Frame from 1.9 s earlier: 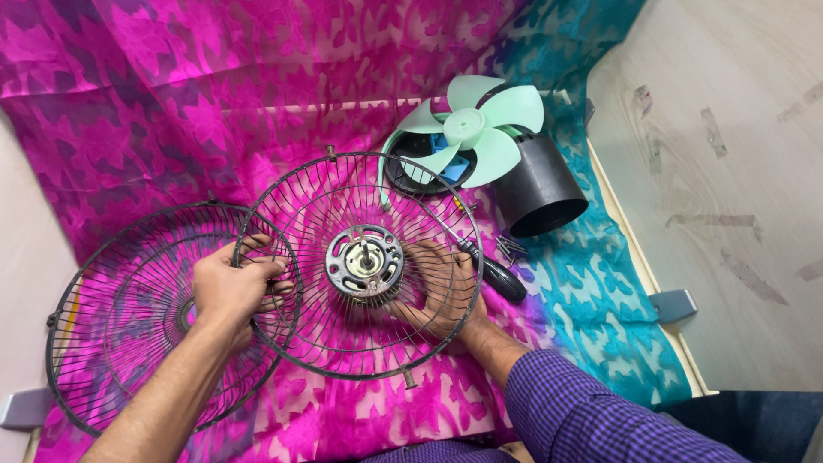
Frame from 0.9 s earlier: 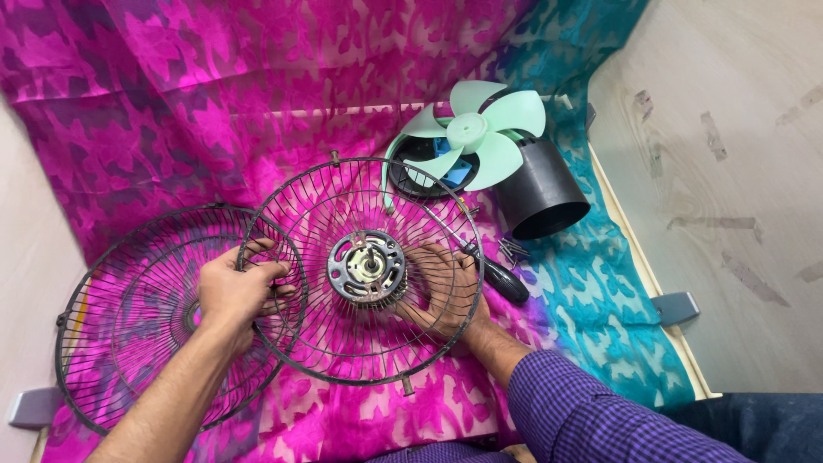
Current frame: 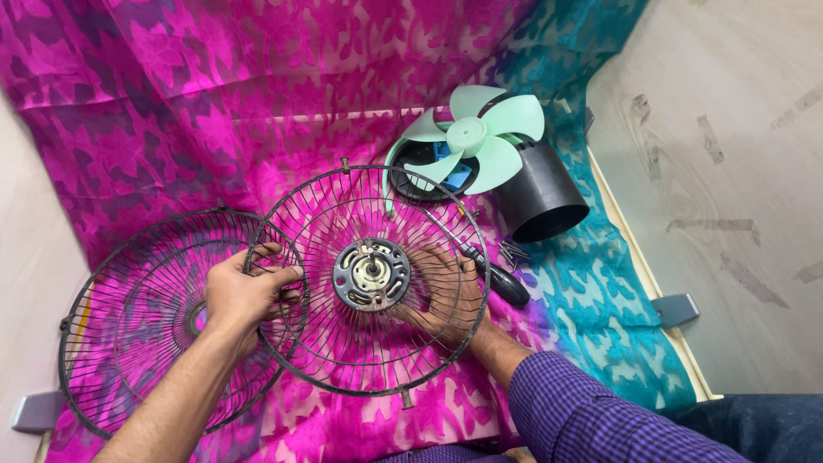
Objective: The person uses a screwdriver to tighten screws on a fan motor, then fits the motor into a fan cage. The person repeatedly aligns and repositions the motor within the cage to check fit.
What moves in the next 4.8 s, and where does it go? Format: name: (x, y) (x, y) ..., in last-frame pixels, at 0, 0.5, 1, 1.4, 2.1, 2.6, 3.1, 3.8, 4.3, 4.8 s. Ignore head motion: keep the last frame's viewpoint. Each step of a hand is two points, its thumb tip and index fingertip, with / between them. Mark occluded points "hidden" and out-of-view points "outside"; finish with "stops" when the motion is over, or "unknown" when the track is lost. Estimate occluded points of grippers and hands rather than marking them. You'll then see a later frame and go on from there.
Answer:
black wire fan cage with open mounting ring: (370, 277) (371, 274) (369, 276) (369, 275) (372, 273) (372, 272) (372, 272) (377, 272) (366, 264) (345, 178)
left hand: (296, 271)/(283, 252) (284, 262)/(281, 253) (283, 258)/(282, 246) (280, 243)/(286, 227) (292, 246)/(286, 229) (292, 243)/(289, 226) (292, 245)/(288, 229) (355, 256)/(352, 227) (385, 277)/(364, 219) (387, 300)/(399, 240)
right hand: (389, 316)/(404, 254) (391, 317)/(409, 252) (395, 310)/(402, 259) (389, 323)/(409, 245) (391, 310)/(402, 248) (393, 311)/(399, 252) (472, 236)/(461, 227) (470, 222)/(460, 215) (467, 224)/(458, 203) (493, 147)/(466, 143)

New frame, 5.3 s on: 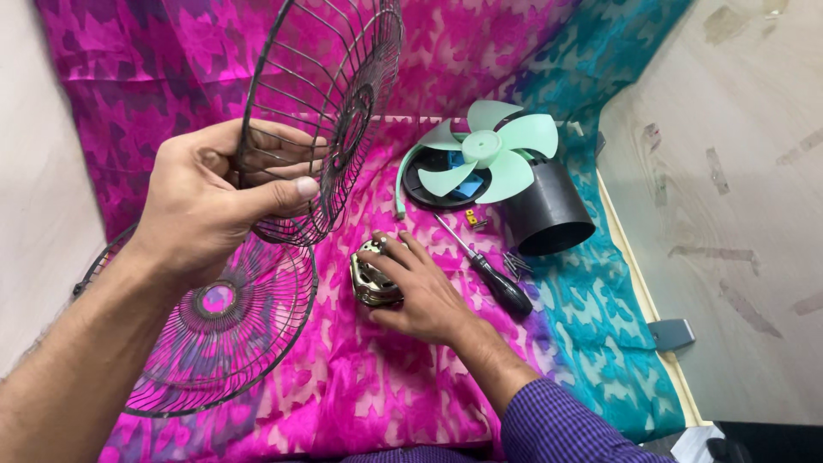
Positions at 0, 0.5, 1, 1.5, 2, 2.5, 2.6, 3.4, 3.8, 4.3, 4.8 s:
black wire fan cage with open mounting ring: (337, 122) (317, 131) (324, 136) (335, 144) (333, 149) (338, 156) (340, 158) (355, 133) (368, 145) (391, 208) (393, 272)
round metal fan motor: (382, 271) (386, 256) (428, 226) (432, 227) (433, 231) (419, 235) (416, 238) (397, 254) (390, 272) stops
left hand: (308, 185)/(307, 142) (290, 195)/(289, 152) (295, 198)/(295, 155) (304, 209)/(306, 166) (303, 204)/(306, 164) (308, 208)/(311, 170) (310, 210)/(313, 173) (322, 240)/(332, 201) (322, 246)/(337, 211) (314, 287)/(347, 284) (316, 361)/(344, 352)
right hand: (376, 320)/(361, 255) (382, 295)/(386, 222) (470, 219)/(415, 214) (445, 231)/(414, 219) (447, 232)/(419, 225) (426, 235)/(429, 213) (414, 247)/(430, 217) (385, 311)/(389, 237) (376, 313)/(378, 261) (536, 210)/(489, 207) (512, 236)/(482, 223)

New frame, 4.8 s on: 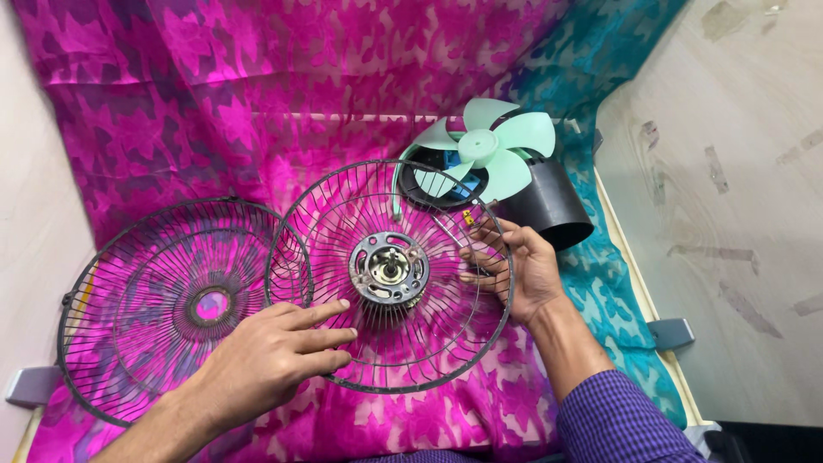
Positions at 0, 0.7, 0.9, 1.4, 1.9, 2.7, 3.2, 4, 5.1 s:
left hand: (312, 365)/(340, 355) (379, 302)/(369, 236) (393, 306)/(376, 233) (381, 324)/(363, 238) (374, 326)/(364, 238) (381, 318)/(357, 237) (385, 313)/(355, 241) (382, 315)/(354, 240) (380, 290)/(350, 261)
right hand: (508, 234)/(478, 221) (499, 234)/(475, 232) (497, 229)/(476, 227) (468, 236)/(483, 208) (462, 237)/(460, 214) (452, 208)/(452, 190) (461, 204)/(456, 181) (468, 207)/(464, 184) (455, 201)/(444, 184)

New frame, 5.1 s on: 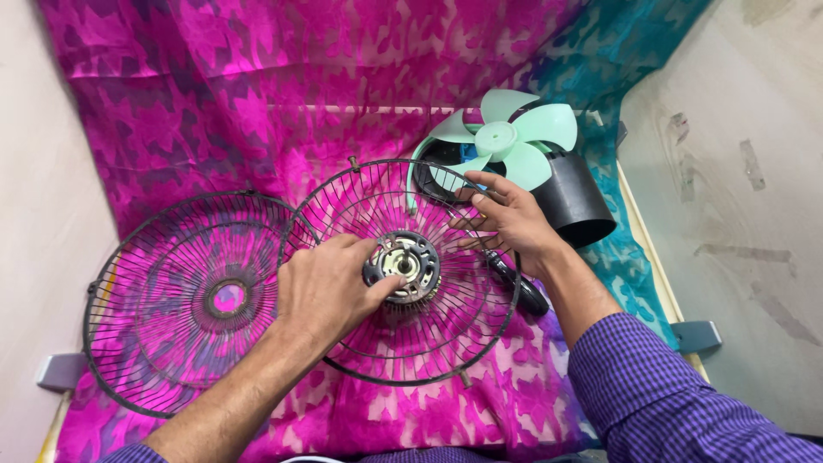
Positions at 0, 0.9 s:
left hand: (399, 286)/(368, 256) (405, 263)/(393, 214)

